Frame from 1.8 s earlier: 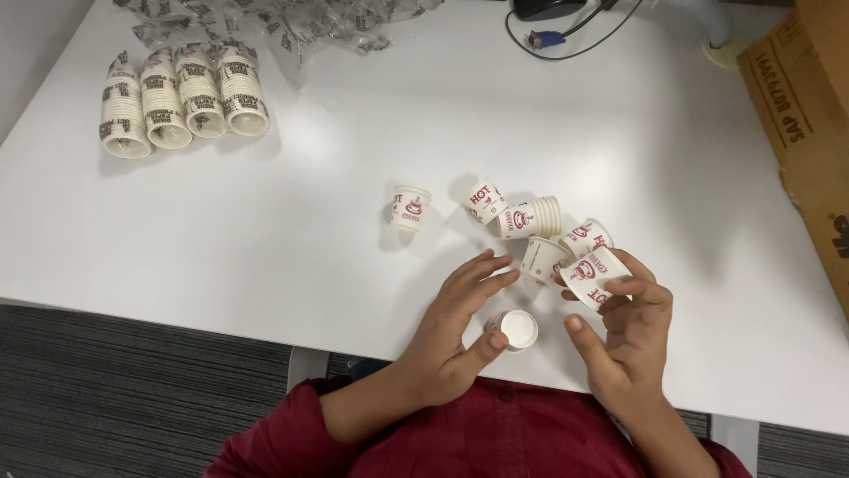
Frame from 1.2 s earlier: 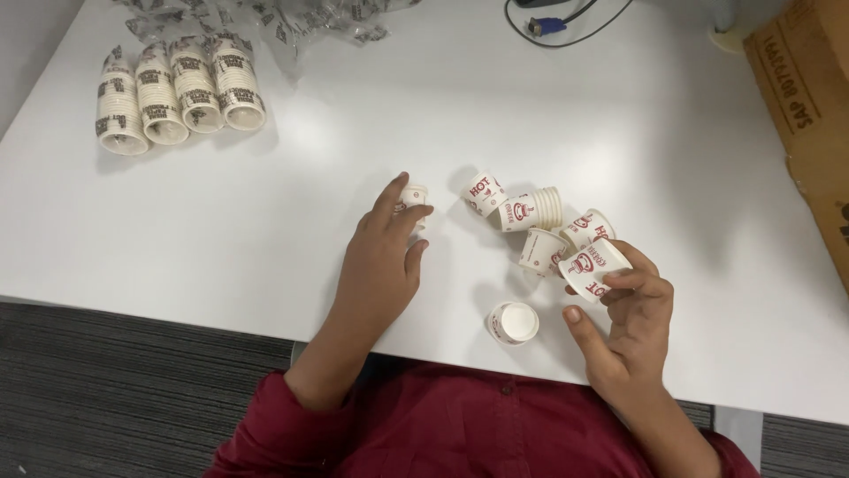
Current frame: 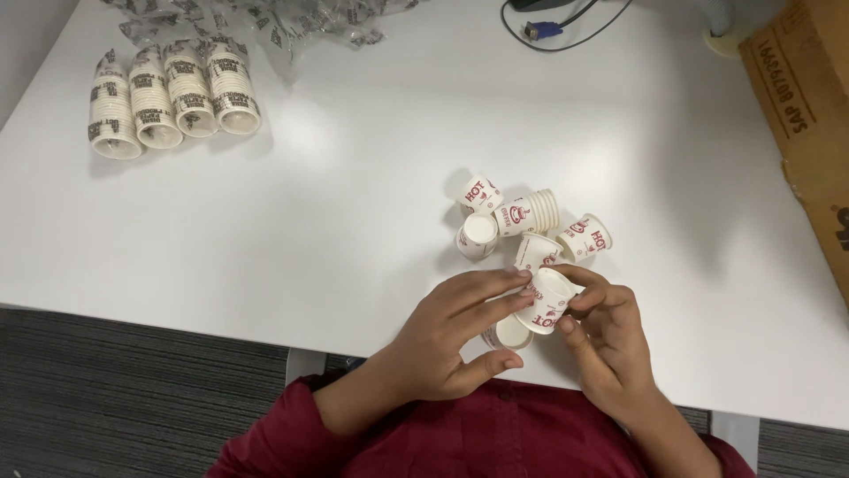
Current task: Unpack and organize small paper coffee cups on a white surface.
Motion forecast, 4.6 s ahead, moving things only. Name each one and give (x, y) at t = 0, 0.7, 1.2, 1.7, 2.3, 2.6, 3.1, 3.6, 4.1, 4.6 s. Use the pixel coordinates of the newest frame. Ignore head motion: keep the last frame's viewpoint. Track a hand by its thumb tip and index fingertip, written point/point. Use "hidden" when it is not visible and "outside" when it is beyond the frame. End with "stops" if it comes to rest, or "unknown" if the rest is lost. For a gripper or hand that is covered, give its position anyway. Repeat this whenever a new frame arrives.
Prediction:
white paper cup with red print: (547, 300) (530, 316) (529, 327) (519, 325) (512, 329) stops
white paper cup with red print: (537, 254) (537, 254) (537, 254) (537, 254) (537, 254) (537, 254) (537, 254) (535, 264) (554, 281) (552, 286)
left hand: (523, 362)/(530, 296) (508, 333)/(516, 293) (502, 338)/(521, 312) (504, 341)/(513, 321) (514, 353)/(504, 335) (515, 347)/(503, 335) (504, 339)/(510, 295) (489, 371)/(501, 261) (492, 390)/(511, 273) (482, 416)/(524, 304)
right hand: (563, 319)/(576, 300) (548, 329)/(570, 310) (533, 342)/(542, 313) (532, 343)/(533, 309) (532, 353)/(523, 326) (521, 339)/(522, 330) (551, 308)/(560, 264) (542, 304)/(539, 274) (567, 307)/(586, 287) (562, 308)/(577, 272)

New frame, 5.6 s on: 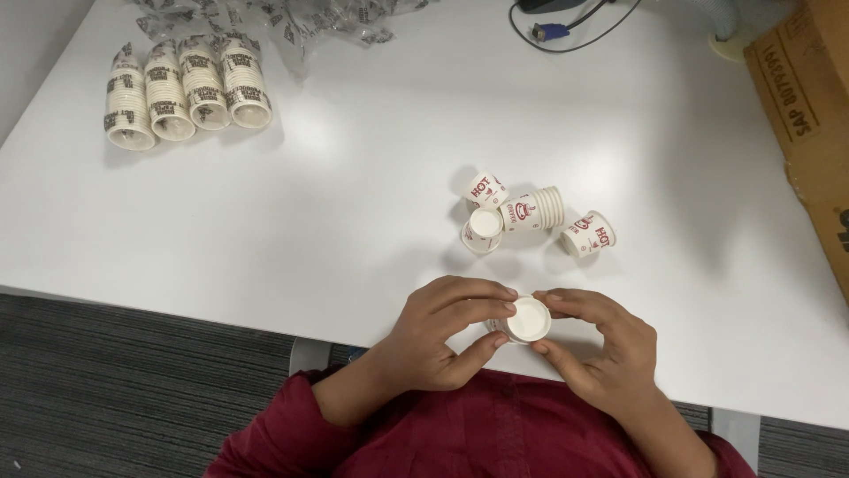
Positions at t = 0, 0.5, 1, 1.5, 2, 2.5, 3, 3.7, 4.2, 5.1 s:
white paper cup with red print: (483, 228) (483, 228) (483, 228) (483, 228) (485, 229) (494, 255) (524, 261) (534, 252) (562, 241) (584, 238)
white paper cup with red print: hidden hidden hidden hidden hidden hidden hidden (507, 258) (504, 238) (462, 200)
white paper cup with red print: (486, 190) (486, 190) (486, 190) (486, 190) (486, 190) (486, 190) (486, 190) (486, 190) (486, 190) (491, 174)
left hand: (506, 339)/(509, 314) (504, 334)/(515, 310) (504, 335)/(510, 321) (512, 333)/(508, 326) (508, 312)/(505, 241) (496, 332)/(500, 264) (482, 359)/(501, 246) (466, 302)/(501, 266) (455, 286)/(497, 264) (505, 280)/(470, 206)
right hand: (531, 340)/(552, 300) (522, 344)/(544, 301) (522, 343)/(534, 317) (529, 335)/(532, 325) (551, 341)/(530, 267) (549, 359)/(511, 277) (552, 352)/(510, 274) (562, 365)/(532, 259) (570, 359)/(562, 249) (586, 331)/(583, 237)

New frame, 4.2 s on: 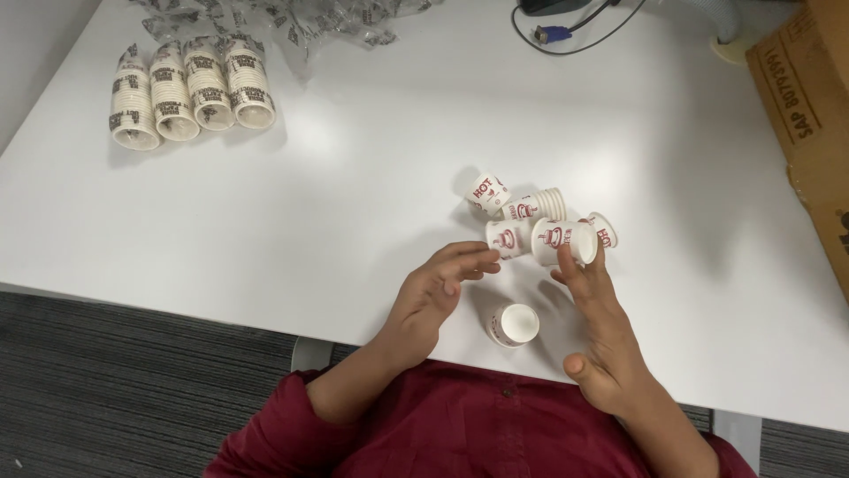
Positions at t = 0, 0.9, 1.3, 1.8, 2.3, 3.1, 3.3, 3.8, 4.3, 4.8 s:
white paper cup with red print: (564, 242) (586, 239) (578, 241) (569, 244) (567, 249) (561, 262) (543, 276) (555, 290) (554, 306) (533, 321)
white paper cup with red print: (505, 239) (463, 201) (489, 218) (460, 216) (467, 221) (480, 213) stops
white paper cup with red print: (487, 193) (494, 174) stops
left hand: (456, 286)/(499, 264) (506, 280)/(471, 206) (512, 304)/(485, 233) (515, 313)/(468, 248) (496, 299)/(477, 259) (501, 328)/(511, 272) (516, 359)/(527, 291) (514, 394)/(521, 290) (497, 426)/(531, 313) (502, 358)/(518, 321)
right hand: (571, 360)/(563, 250) (587, 332)/(584, 238) (583, 331)/(574, 239) (576, 331)/(566, 242) (531, 358)/(560, 248) (556, 312)/(562, 263) (538, 320)/(539, 281) (553, 321)/(578, 295) (546, 326)/(566, 275) (539, 338)/(546, 294)

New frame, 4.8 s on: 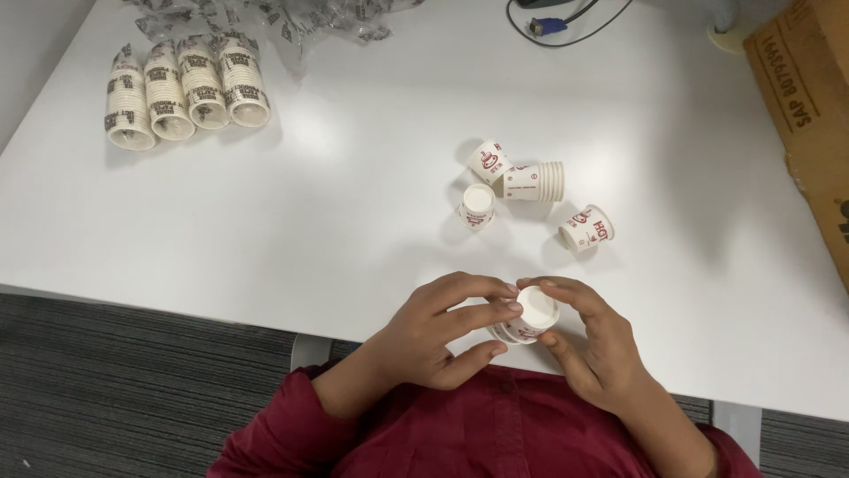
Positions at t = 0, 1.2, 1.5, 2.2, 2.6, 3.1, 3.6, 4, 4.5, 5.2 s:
white paper cup with red print: (532, 313) (516, 318) (514, 319) (514, 317) (514, 317) (514, 317) (514, 317) (514, 317) hidden hidden
white paper cup with red print: (478, 204) (478, 204) (478, 204) (486, 228) (496, 237) (525, 240) (537, 254) (534, 274) (563, 292) (566, 298)
left hand: (502, 351)/(517, 313) (513, 329)/(502, 322) (511, 330)/(500, 324) (505, 313)/(488, 223) (479, 307)/(477, 220) (463, 374)/(497, 255) (455, 411)/(507, 280) (454, 414)/(510, 286) (476, 459)/(541, 340) (465, 447)/(526, 316)
right hand: (539, 331)/(545, 286) (536, 325)/(527, 316) (531, 328)/(526, 318) (571, 330)/(534, 249) (557, 332)/(521, 253) (604, 362)/(556, 257) (589, 368)/(570, 268) (553, 334)/(566, 279) (545, 326)/(576, 265) (574, 311)/(587, 273)

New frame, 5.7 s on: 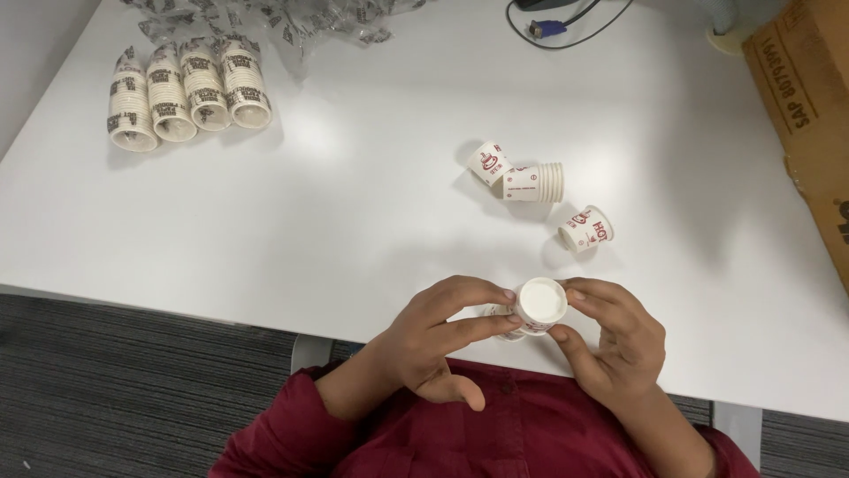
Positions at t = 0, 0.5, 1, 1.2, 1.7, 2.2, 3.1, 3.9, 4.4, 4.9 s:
white paper cup with red print: (539, 305) (525, 313) (522, 315) (520, 317) (518, 319) (519, 331) stops
white paper cup with red print: (586, 228) (586, 228) (586, 228) (586, 228) (586, 228) (587, 232) (543, 298) (577, 300) (569, 311) (566, 299)
left hand: (479, 416)/(515, 321) (506, 339)/(507, 306) (511, 335)/(513, 307) (509, 330)/(506, 317) (513, 333)/(497, 327) (497, 330)/(503, 264) (477, 416)/(523, 293) (520, 373)/(511, 256) (508, 420)/(535, 304) (509, 430)/(536, 336)
right hand: (547, 328)/(571, 291) (529, 336)/(549, 301) (526, 335)/(545, 302) (532, 337)/(533, 316) (526, 337)/(530, 322) (545, 292)/(569, 243) (554, 316)/(570, 276) (569, 315)/(598, 281) (549, 335)/(568, 275) (576, 316)/(580, 271)

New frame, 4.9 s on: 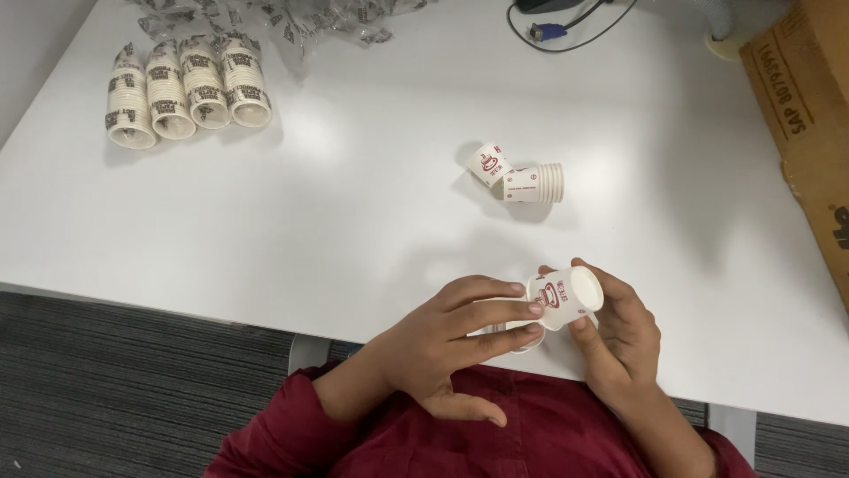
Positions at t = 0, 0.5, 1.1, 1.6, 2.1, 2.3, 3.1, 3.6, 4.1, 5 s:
white paper cup with red print: (565, 296) (569, 304) (532, 323) (525, 326) (523, 324) (524, 323) (511, 317) stops
short stack of nested paper cups: (533, 183) (533, 183) (533, 183) (533, 183) (533, 183) (533, 183) (533, 183) (522, 183) (495, 257) (463, 187)
left hand: (508, 426)/(536, 332) (499, 436)/(538, 344) (512, 348)/(524, 305) (511, 344)/(522, 306) (502, 338)/(515, 315) (509, 339)/(512, 320) (469, 261)/(465, 214) (468, 261)/(460, 216) (491, 287)/(492, 237) (491, 190)/(473, 149)
right hand: (575, 313)/(579, 269) (565, 329)/(582, 266) (534, 345)/(538, 293) (529, 344)/(531, 305) (531, 347)/(525, 310) (534, 345)/(528, 312) (551, 272)/(556, 229) (537, 219)/(539, 196) (524, 265)/(520, 232) (526, 266)/(514, 227)

